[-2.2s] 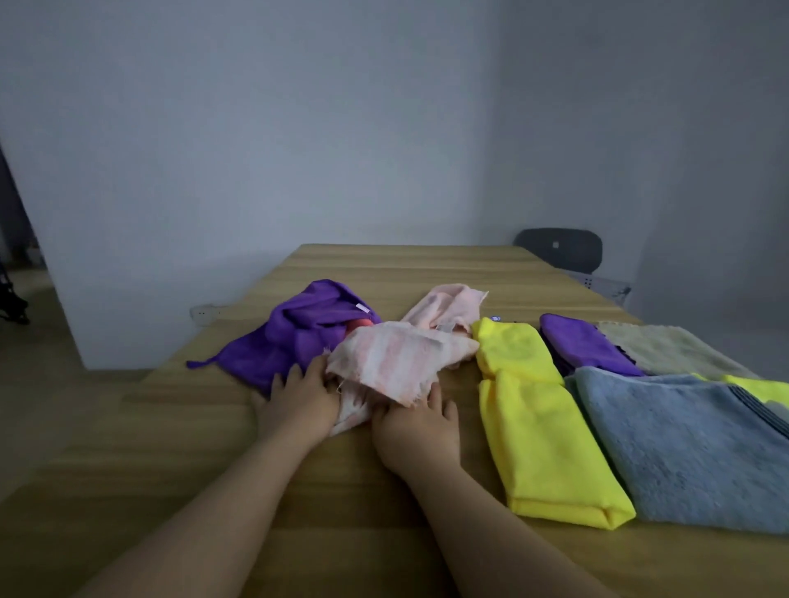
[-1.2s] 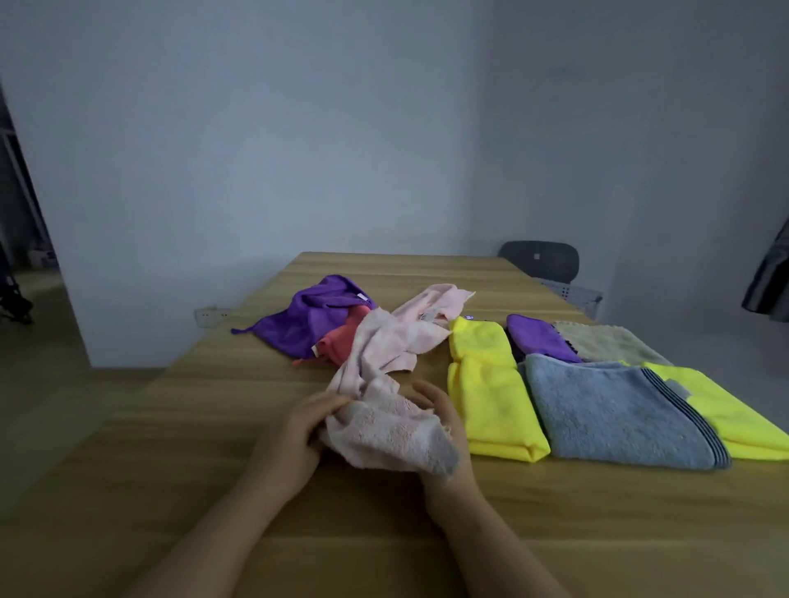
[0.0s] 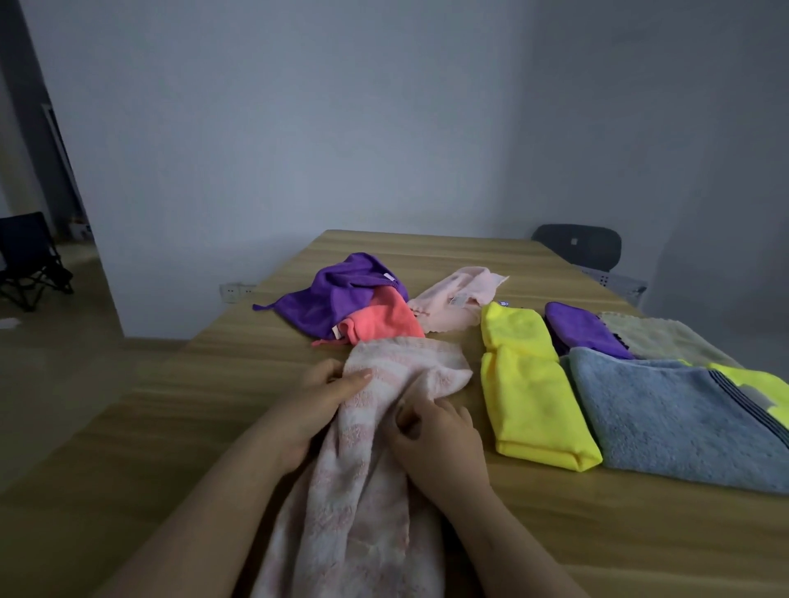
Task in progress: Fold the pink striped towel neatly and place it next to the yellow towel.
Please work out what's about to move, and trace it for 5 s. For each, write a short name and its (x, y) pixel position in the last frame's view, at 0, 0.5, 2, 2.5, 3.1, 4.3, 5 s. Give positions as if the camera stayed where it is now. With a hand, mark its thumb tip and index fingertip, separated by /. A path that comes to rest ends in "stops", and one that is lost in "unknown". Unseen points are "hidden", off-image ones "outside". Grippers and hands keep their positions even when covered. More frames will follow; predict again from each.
pink striped towel: (367, 466) (362, 479) (356, 481) (357, 468) (337, 468) (302, 535) (331, 586)
left hand: (368, 376)/(368, 380) (341, 367)/(356, 369) (302, 359)/(293, 369) (307, 393)/(313, 370) (361, 411)/(358, 377) (246, 548)/(257, 567) outside
right hand: (386, 411)/(399, 412) (427, 412)/(436, 427) (416, 424)/(418, 407) (407, 433)/(409, 409) (394, 416)/(393, 397) (433, 575)/(399, 563) outside

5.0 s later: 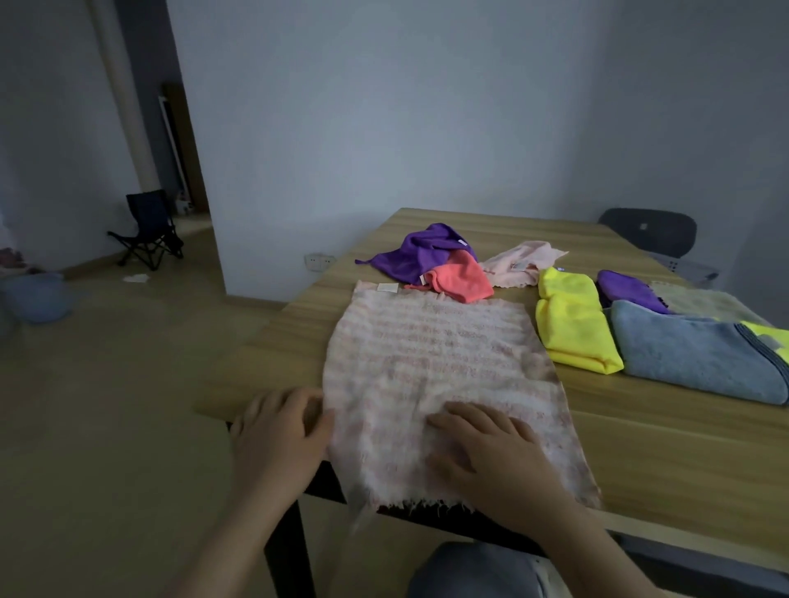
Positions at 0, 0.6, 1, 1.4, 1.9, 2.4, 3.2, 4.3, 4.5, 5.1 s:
pink striped towel: (438, 382) (425, 392) (429, 392) (422, 396) (421, 385) (428, 380) (421, 362) (424, 345) (415, 357) (410, 355)
left hand: (329, 405)/(323, 394) (355, 445)/(361, 451) (336, 424)/(351, 422) (280, 408)/(255, 412) (375, 565)/(368, 442) (445, 523)/(420, 414) (306, 344)/(321, 343) (421, 324)/(414, 306) (411, 335)/(407, 314) (330, 306)/(324, 300)
right hand: (440, 455)/(418, 403) (427, 465)/(415, 407) (417, 453)/(414, 409) (415, 457)/(415, 410) (435, 546)/(416, 437) (435, 431)/(458, 465) (500, 385)/(496, 393) (454, 325)/(452, 317) (460, 330)/(461, 329) (496, 334)/(489, 323)

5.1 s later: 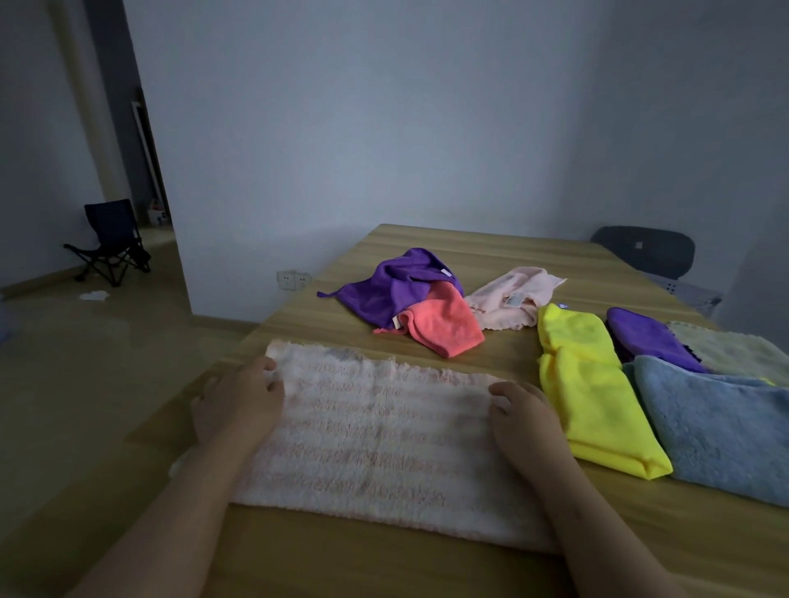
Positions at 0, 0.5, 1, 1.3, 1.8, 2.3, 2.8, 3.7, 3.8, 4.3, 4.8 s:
pink striped towel: (382, 436) (382, 440) (378, 437) (388, 435) (380, 442) (380, 437) (385, 423) (386, 383) (384, 386) (390, 398) (382, 400)
left hand: (274, 369)/(270, 357) (283, 380)/(282, 367) (298, 367)/(308, 341) (373, 429)/(380, 389) (311, 541)/(346, 447) (223, 454)/(255, 442) (207, 377)/(226, 377) (228, 295)/(242, 296) (251, 305)/(251, 296) (260, 362)/(287, 358) (287, 375)/(268, 350)
right hand: (497, 406)/(487, 387) (510, 409)/(493, 390) (482, 397)/(474, 367) (418, 453)/(419, 410) (467, 515)/(447, 491) (539, 502)/(510, 479) (553, 423)/(547, 426) (551, 344)/(549, 329) (528, 354)/(536, 329) (519, 392)/(506, 379) (488, 404)/(500, 351)

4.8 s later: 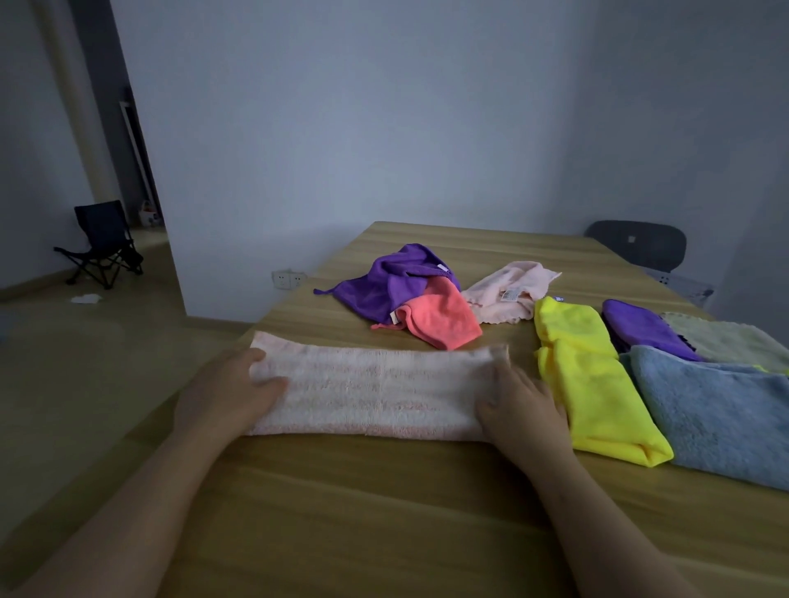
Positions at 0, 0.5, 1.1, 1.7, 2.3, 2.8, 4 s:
pink striped towel: (380, 392) (383, 398) (403, 388) (437, 340) (413, 393) (416, 406) (476, 387)
left hand: (284, 370)/(264, 345) (345, 389)/(332, 348) (396, 413)/(392, 371) (444, 325)/(458, 327) (376, 321)/(392, 333) (377, 361)/(399, 329) (531, 378)/(523, 344)
right hand: (485, 394)/(496, 342) (425, 403)/(433, 374) (418, 411)/(416, 375) (431, 336)/(416, 321) (439, 388)/(446, 361) (477, 386)/(482, 409) (554, 379)/(553, 361)

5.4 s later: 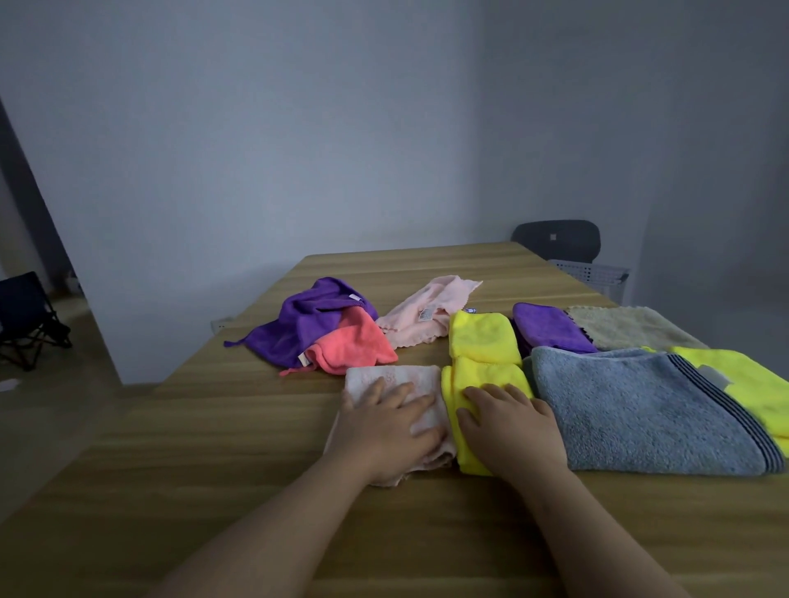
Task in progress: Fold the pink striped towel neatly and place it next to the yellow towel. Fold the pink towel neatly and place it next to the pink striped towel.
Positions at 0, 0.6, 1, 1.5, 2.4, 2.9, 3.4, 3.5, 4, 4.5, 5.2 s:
coral pink towel: (350, 343) (350, 343) (350, 343) (357, 330) (352, 320) (361, 418) (365, 407) (367, 411) (345, 313) (467, 365) (492, 521)
left hand: (439, 426)/(435, 388) (333, 376)/(338, 363) (319, 369)/(331, 360) (335, 338)/(338, 342) (321, 272)/(323, 266) (331, 448)/(340, 439) (330, 433)/(344, 423) (334, 427)/(345, 420) (242, 204)/(245, 201) (217, 13)/(226, 10) (416, 394)/(402, 367)
right hand: (457, 400)/(459, 384) (448, 387)/(454, 361) (401, 388)/(413, 368) (403, 386)/(415, 366) (411, 361)/(413, 336) (364, 463)/(393, 457) (405, 451)/(394, 452) (408, 436)/(399, 440) (503, 230)/(499, 228) outside (549, 396)/(556, 356)

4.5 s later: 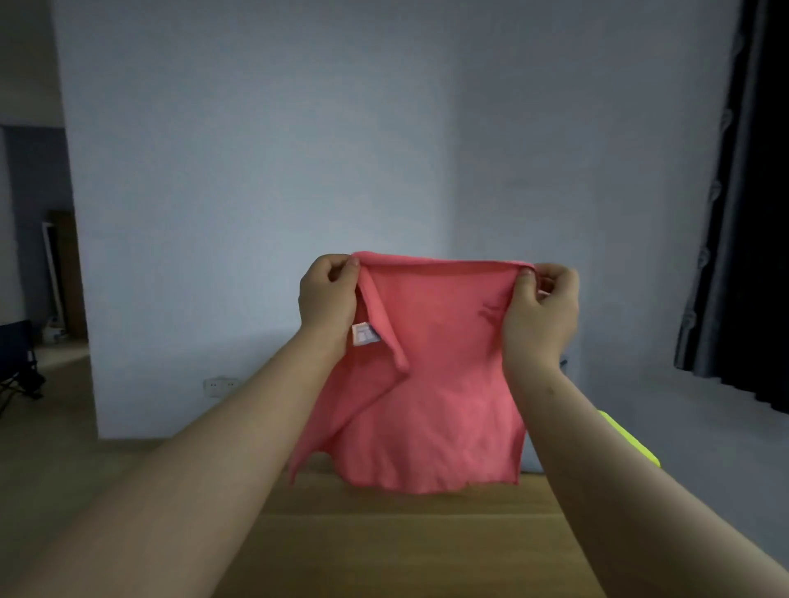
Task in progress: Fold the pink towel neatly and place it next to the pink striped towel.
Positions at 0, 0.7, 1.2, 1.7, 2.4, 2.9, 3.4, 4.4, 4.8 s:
coral pink towel: (425, 376) (439, 488) (438, 513) (425, 511) (491, 498) (562, 510) (555, 505) (570, 506) (566, 508)
left hand: (353, 258)/(359, 262) (400, 419)/(392, 403) (412, 462)/(410, 443) (420, 474)/(416, 442) (436, 378)/(438, 374) (480, 384)/(483, 405) (474, 426)/(480, 416) (461, 415)/(448, 414) (452, 394)/(460, 382)
right hand: (532, 270)/(532, 268) (473, 420)/(480, 399) (483, 467)/(487, 468) (446, 467)/(448, 446) (568, 417)/(567, 438) (618, 464)/(617, 442) (622, 447)/(653, 425) (543, 434)/(540, 434) (542, 434)/(539, 433)

